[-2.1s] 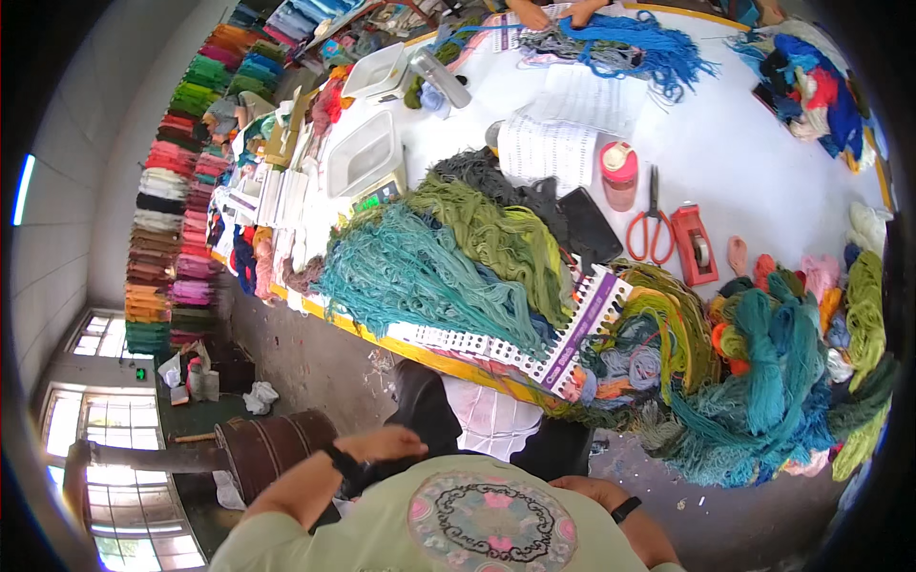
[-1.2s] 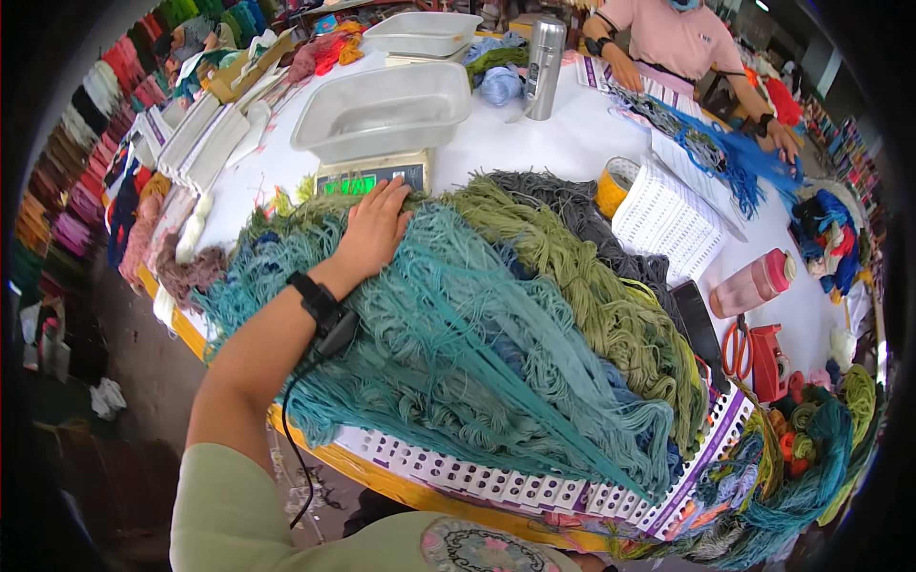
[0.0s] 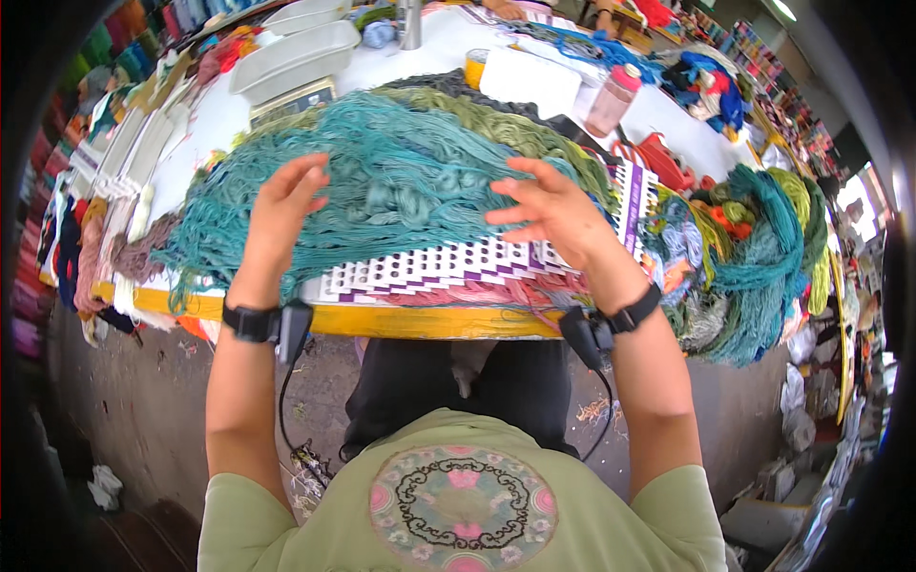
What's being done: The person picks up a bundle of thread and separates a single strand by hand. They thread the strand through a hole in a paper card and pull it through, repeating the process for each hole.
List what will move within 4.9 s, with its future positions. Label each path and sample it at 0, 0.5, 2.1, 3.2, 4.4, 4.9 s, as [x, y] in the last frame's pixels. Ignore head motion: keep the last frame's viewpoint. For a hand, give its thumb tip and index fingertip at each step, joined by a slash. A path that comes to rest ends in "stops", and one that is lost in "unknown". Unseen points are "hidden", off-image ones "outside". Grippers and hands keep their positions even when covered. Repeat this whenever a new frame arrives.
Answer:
mauve-brown thread bundle: [143, 250] [143, 250] [170, 383] [510, 355] [414, 322] [442, 327]
left hand: [319, 168]/[324, 156] [218, 288]/[218, 272] [152, 364]/[149, 367] [499, 297]/[520, 273] [394, 341]/[403, 297] [423, 310]/[440, 271]
right hand: [511, 181]/[509, 166] [414, 297]/[407, 291] [392, 328]/[385, 312] [527, 391]/[539, 348] [448, 353]/[428, 315] [457, 310]/[459, 276]

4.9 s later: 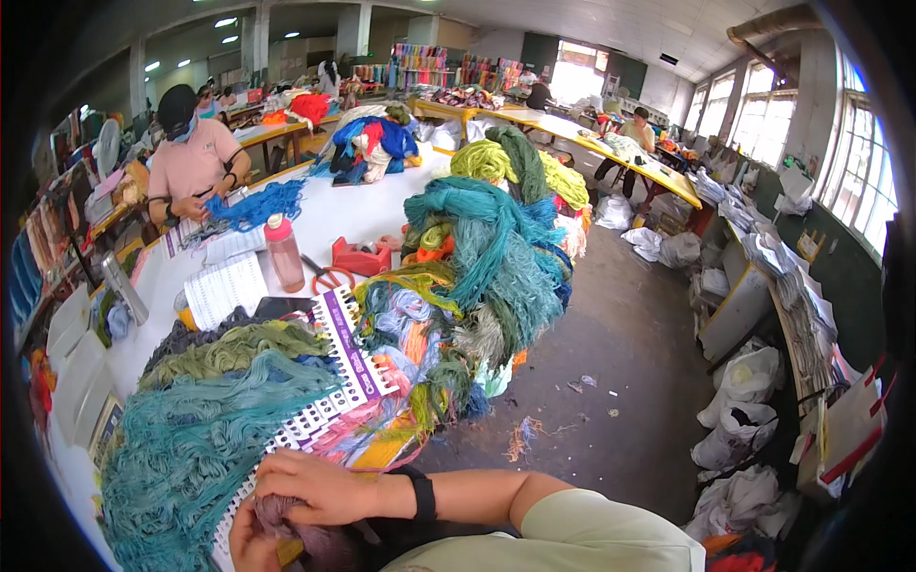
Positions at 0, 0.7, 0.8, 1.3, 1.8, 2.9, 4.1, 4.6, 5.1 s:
mauve-brown thread bundle: [296, 526] [278, 481] [292, 470] [309, 482] [327, 507] hidden [249, 507] [255, 504] [259, 502]
left hand: [270, 527]/[262, 494] [252, 479]/[243, 457] [272, 476]/[259, 460] [265, 495]/[242, 458] [329, 535]/[321, 516] unknown
right hand: [291, 510]/[267, 492] [316, 463]/[302, 431] [324, 453]/[305, 424] [355, 462]/[335, 445] [346, 512]/[315, 477] outside/[326, 567] [287, 460]/[284, 465] [287, 457]/[286, 465] [289, 479]/[287, 477]

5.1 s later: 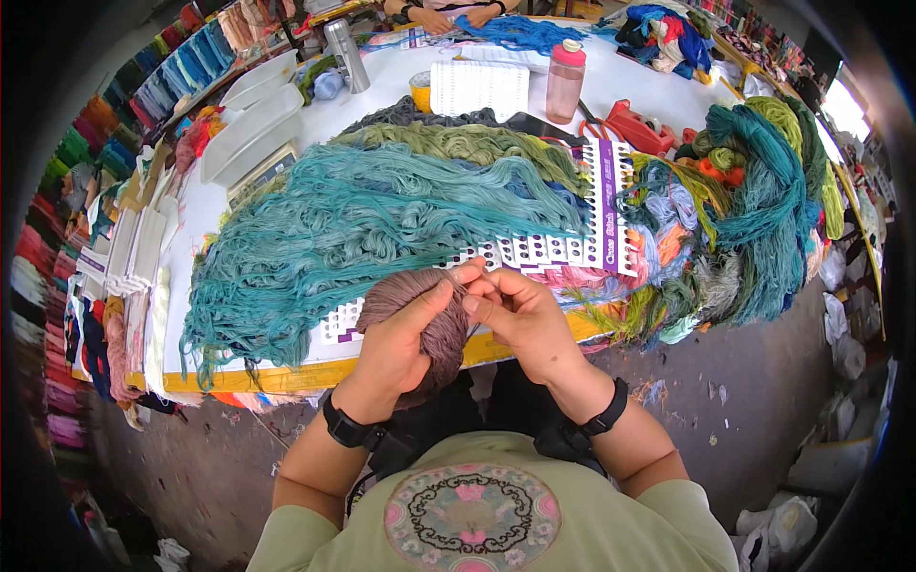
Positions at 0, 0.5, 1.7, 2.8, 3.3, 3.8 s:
mauve-brown thread bundle: [415, 317] [382, 323] [301, 351] [291, 345] [230, 375] hidden
mauve-brown thread strand: hidden [467, 345] [320, 326] [318, 330] [274, 334] [266, 347]
left hand: [442, 285]/[474, 273] [405, 295]/[422, 298] [323, 321]/[328, 332] [309, 321]/[325, 327] [216, 334]/[214, 344] [210, 341]/[217, 357]
right hand: [467, 309]/[465, 305] [515, 312]/[510, 317] [334, 318]/[338, 315] [331, 322]/[341, 316] [329, 313]/[345, 322] [327, 336]/[336, 331]

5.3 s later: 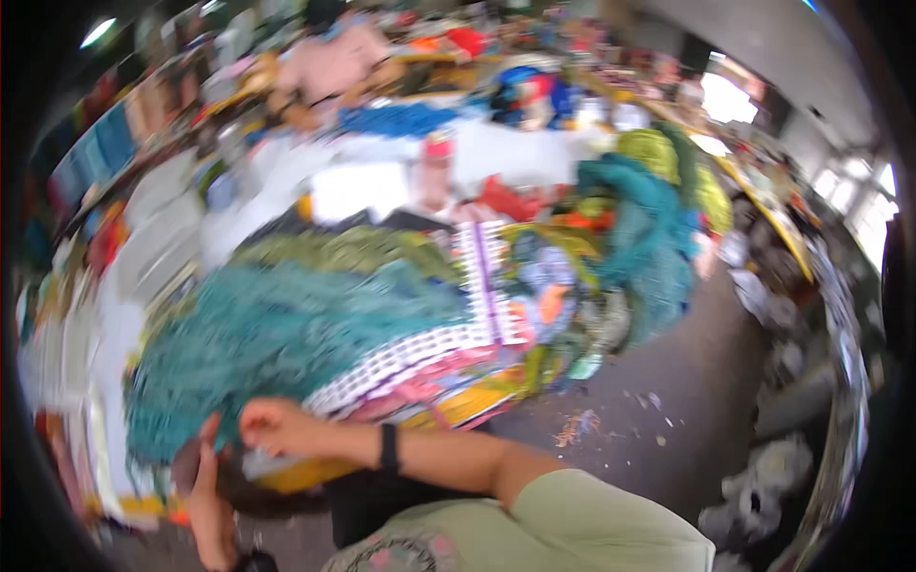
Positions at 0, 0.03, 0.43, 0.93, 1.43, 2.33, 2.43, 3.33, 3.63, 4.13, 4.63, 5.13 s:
mauve-brown thread bundle: [208, 469] [211, 464] [266, 420] [272, 416] [269, 422] [265, 426] [265, 426] [200, 500] [206, 478] [249, 453] [230, 458] [247, 445]
mauve-brown thread strand: hidden hidden hidden hidden hidden hidden hidden [512, 391] [518, 383] [253, 425] [237, 428] [271, 438]
left hand: [196, 457]/[203, 443] [205, 443]/[214, 428] [262, 378]/[293, 366] [294, 385]/[308, 375] [287, 389]/[304, 383] [280, 389]/[297, 383] [279, 388]/[296, 384] [135, 462]/[140, 448] [201, 448]/[210, 434] [268, 419]/[276, 431] [235, 425]/[240, 425] [273, 427]/[279, 432]
right hand: [245, 448]/[245, 441] [250, 439]/[248, 433] [295, 403]/[293, 402] [321, 393]/[316, 391] [317, 391]/[312, 387] [313, 388]/[308, 386] [313, 386]/[306, 383] [624, 297]/[624, 294] [534, 303]/[530, 300] [278, 411]/[280, 408] [283, 419]/[286, 415] [272, 417]/[272, 410]

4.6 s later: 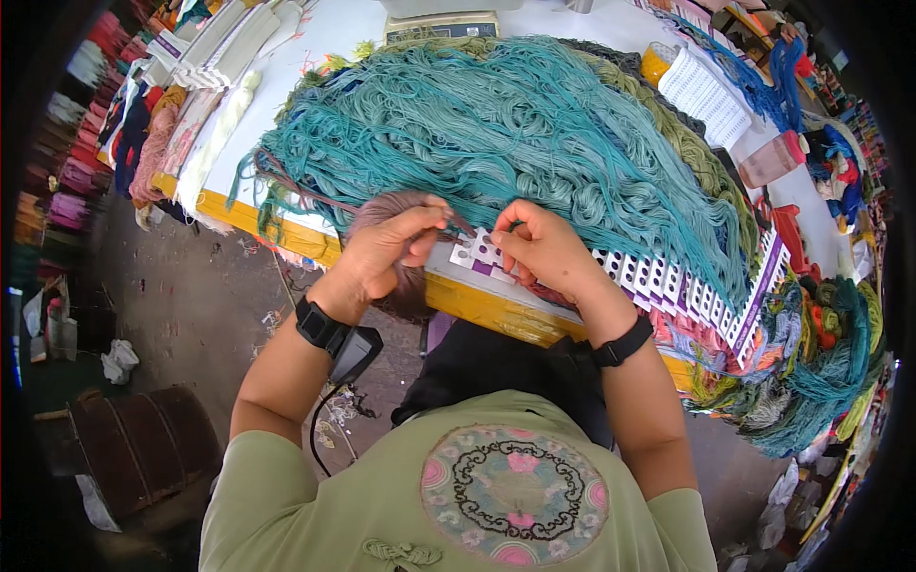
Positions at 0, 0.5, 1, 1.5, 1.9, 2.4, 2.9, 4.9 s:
mauve-brown thread bundle: [395, 240] [433, 241] [215, 233] [472, 262] [513, 257] [522, 259] [541, 268] [351, 256]
mauve-brown thread strand: [461, 225] [504, 272] [323, 201] [329, 208] stops
left hand: [436, 210]/[440, 213] [487, 245]/[484, 253] [196, 152]/[208, 154] [507, 186]/[550, 191] [566, 195]/[594, 219] [569, 188]/[607, 212] [603, 230]/[624, 224] [320, 196]/[342, 180]
right hand: [496, 241]/[500, 238] [496, 235]/[494, 225] [493, 240]/[490, 238] [529, 248]/[522, 230] [604, 242]/[593, 236] [596, 249]/[591, 246] [596, 260]/[594, 258] [755, 334]/[756, 329]

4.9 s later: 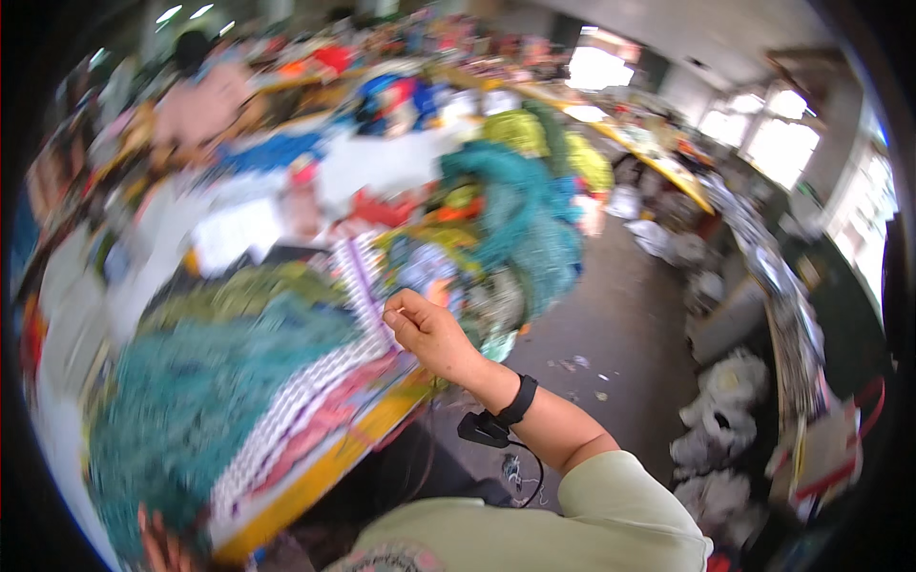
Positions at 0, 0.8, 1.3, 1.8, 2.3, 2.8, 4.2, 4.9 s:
mauve-brown thread bundle: [193, 552] [209, 499] [212, 504] [204, 508] [174, 531] [132, 549] [231, 472] [230, 466]
mauve-brown thread strand: [426, 415] [220, 473] [219, 477] [217, 480] [176, 491] [152, 513] stops
left hand: [148, 534]/[146, 516] [222, 469]/[230, 478] [227, 481]/[238, 493] [203, 476]/[213, 473] [154, 499]/[158, 512] [125, 511]/[142, 517] [209, 422]/[240, 404] [221, 423]/[239, 399]
right hand: [398, 320]/[399, 314] [230, 460]/[231, 456] [231, 466]/[233, 460] [234, 465]/[237, 461] [240, 476]/[243, 467] [211, 444]/[202, 429] [255, 428]/[250, 427] [253, 419]/[251, 423]

